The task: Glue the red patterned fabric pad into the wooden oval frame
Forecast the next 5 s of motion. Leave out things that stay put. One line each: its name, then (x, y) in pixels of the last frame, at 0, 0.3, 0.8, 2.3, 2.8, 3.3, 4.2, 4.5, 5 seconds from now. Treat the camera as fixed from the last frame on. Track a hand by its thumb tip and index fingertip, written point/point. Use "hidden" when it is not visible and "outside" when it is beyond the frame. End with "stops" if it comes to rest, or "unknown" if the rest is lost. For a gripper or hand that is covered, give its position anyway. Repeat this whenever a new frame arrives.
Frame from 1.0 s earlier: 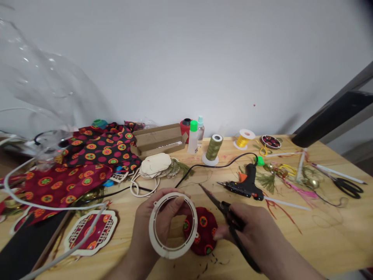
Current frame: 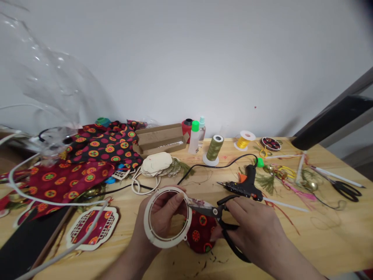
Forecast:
pale wooden ring frame: (168, 217) (169, 218) (170, 220) (178, 229) (185, 229) (172, 227) (170, 219) stops
large black-handled scissors: (219, 213) (219, 213) (221, 218) (212, 204) (208, 208) (220, 196) (218, 217) stops
left hand: (182, 194)/(183, 192) (184, 196)/(184, 194) (184, 196)/(185, 195) (192, 205)/(193, 207) (192, 206)/(194, 205) (188, 202)/(189, 201) (181, 193)/(182, 193) stops
right hand: (230, 217)/(227, 219) (234, 216)/(229, 217) (220, 224)/(230, 233) (212, 210)/(211, 210) (208, 215)/(208, 217) (215, 198)/(214, 198) (223, 235)/(227, 229) (225, 230)/(230, 226) (228, 224)/(227, 224)

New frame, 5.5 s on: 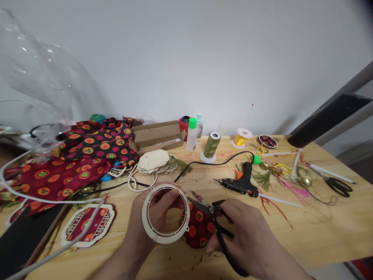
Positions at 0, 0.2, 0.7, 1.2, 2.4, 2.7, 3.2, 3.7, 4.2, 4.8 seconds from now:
pale wooden ring frame: (166, 212) (168, 215) (169, 216) (169, 214) (183, 231) (184, 210) (185, 206) (175, 215) stops
large black-handled scissors: (215, 215) (213, 216) (214, 213) (226, 205) (239, 197) (239, 196) (226, 185) (219, 189) (217, 209) (223, 201)
left hand: (178, 188)/(179, 191) (178, 191)/(178, 190) (180, 191)/(180, 192) (180, 192)/(180, 190) (199, 200)/(196, 200) (191, 185)/(188, 183) (188, 190)/(182, 176) (193, 195)/(193, 194) (190, 192)/(190, 191) (189, 194)/(188, 189)
right hand: (211, 232)/(222, 227) (212, 231)/(220, 228) (218, 222)/(223, 220) (209, 217)/(221, 219) (229, 201)/(233, 208) (223, 205)/(224, 204) (204, 202)/(211, 199) (204, 207)/(209, 202) (210, 231)/(223, 221) (216, 219)/(211, 218)

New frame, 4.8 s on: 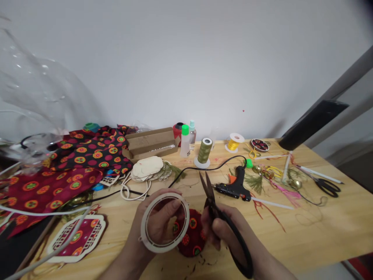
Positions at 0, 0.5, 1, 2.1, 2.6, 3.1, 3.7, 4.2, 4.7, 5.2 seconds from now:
pale wooden ring frame: (165, 222) (188, 221) (191, 215) (176, 187) (183, 186) (182, 187) (181, 188) (192, 190) (197, 214) (193, 200)
large black-handled scissors: (213, 207) (219, 195) (218, 199) (199, 211) (201, 212) (202, 212) (202, 214) (231, 192) (229, 188) (224, 202)
left hand: (180, 201)/(179, 196) (186, 209)/(191, 205) (190, 213)/(193, 215) (182, 200)/(178, 193) (184, 203)/(181, 195) (183, 203)/(183, 196) (184, 203)/(184, 197) (189, 208)/(187, 200) (185, 205)/(198, 207) (184, 199)/(188, 194)
right hand: (206, 226)/(202, 226) (201, 211)/(206, 203) (203, 210)/(208, 198) (195, 220)/(206, 223) (199, 220)/(209, 225) (205, 219)/(211, 224) (207, 220)/(211, 226) (212, 199)/(222, 203) (210, 208)/(218, 201) (213, 216)/(221, 209)

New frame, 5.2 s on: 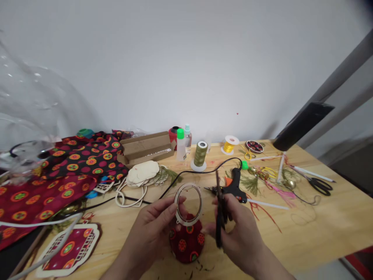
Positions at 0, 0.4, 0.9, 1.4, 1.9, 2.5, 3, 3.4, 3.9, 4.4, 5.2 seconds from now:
pale wooden ring frame: (188, 205) (189, 205) (188, 198) (185, 196) (189, 217) (185, 218) (178, 226) (179, 229) (180, 230) (180, 234) (177, 220)
large black-handled scissors: (220, 205) (204, 212) (201, 210) (199, 212) (228, 196) (222, 196) (211, 206) (206, 222) (206, 217) (207, 219) (212, 207)
left hand: (179, 204)/(183, 199) (178, 204)/(183, 193) (185, 211)/(184, 195) (186, 212)/(185, 197) (178, 207)/(181, 200) (163, 193)/(179, 199) (179, 204)/(182, 206) (178, 205)/(182, 206) (179, 209)/(184, 204) (180, 209)/(186, 205) (174, 201)/(176, 199)
right hand: (209, 220)/(217, 213) (208, 221)/(214, 218) (201, 221)/(211, 214) (198, 223)/(209, 213) (213, 209)/(222, 207) (201, 209)/(209, 205) (196, 227)/(205, 218) (209, 236)/(216, 226) (210, 233)/(219, 225) (216, 226)/(223, 224) (193, 232)/(206, 224)

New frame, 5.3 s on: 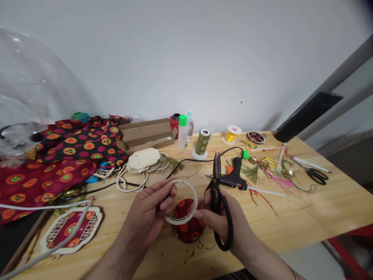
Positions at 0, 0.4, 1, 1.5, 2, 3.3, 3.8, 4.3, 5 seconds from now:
pale wooden ring frame: (181, 201) (189, 205) (175, 178) (180, 174) (177, 194) (193, 225) (196, 214) (182, 203) (192, 215)
large black-handled scissors: (216, 191) (227, 177) (247, 218) (300, 192) (278, 178) (279, 182) stops
left hand: (177, 185)/(178, 184) (178, 186)/(189, 192) (164, 177)/(170, 174) (171, 181)/(172, 174) (162, 210)/(168, 201) (181, 217)/(185, 217) (181, 217)/(184, 217) (170, 206)/(170, 209) (177, 218)/(178, 217)
right hand: (195, 214)/(207, 206) (205, 194)/(214, 190) (263, 230)/(259, 229) (306, 197)/(306, 198) (288, 182)/(278, 178) (202, 208)/(200, 208) (201, 219)/(195, 227) unknown

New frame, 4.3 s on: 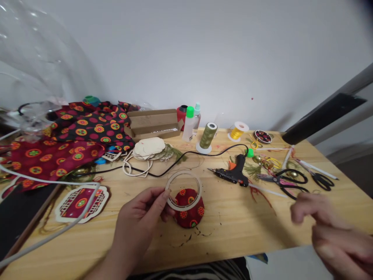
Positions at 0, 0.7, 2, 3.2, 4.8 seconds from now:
pale wooden ring frame: (184, 191) (193, 202) (173, 195) (201, 220) (200, 249)
black hot glue gun: (234, 173) (234, 173) (233, 173) (254, 149) (245, 162)
left hand: (172, 192)/(171, 195) (178, 203)/(179, 203) (159, 186)/(166, 182) (198, 202)/(199, 212) (184, 233)/(193, 235)

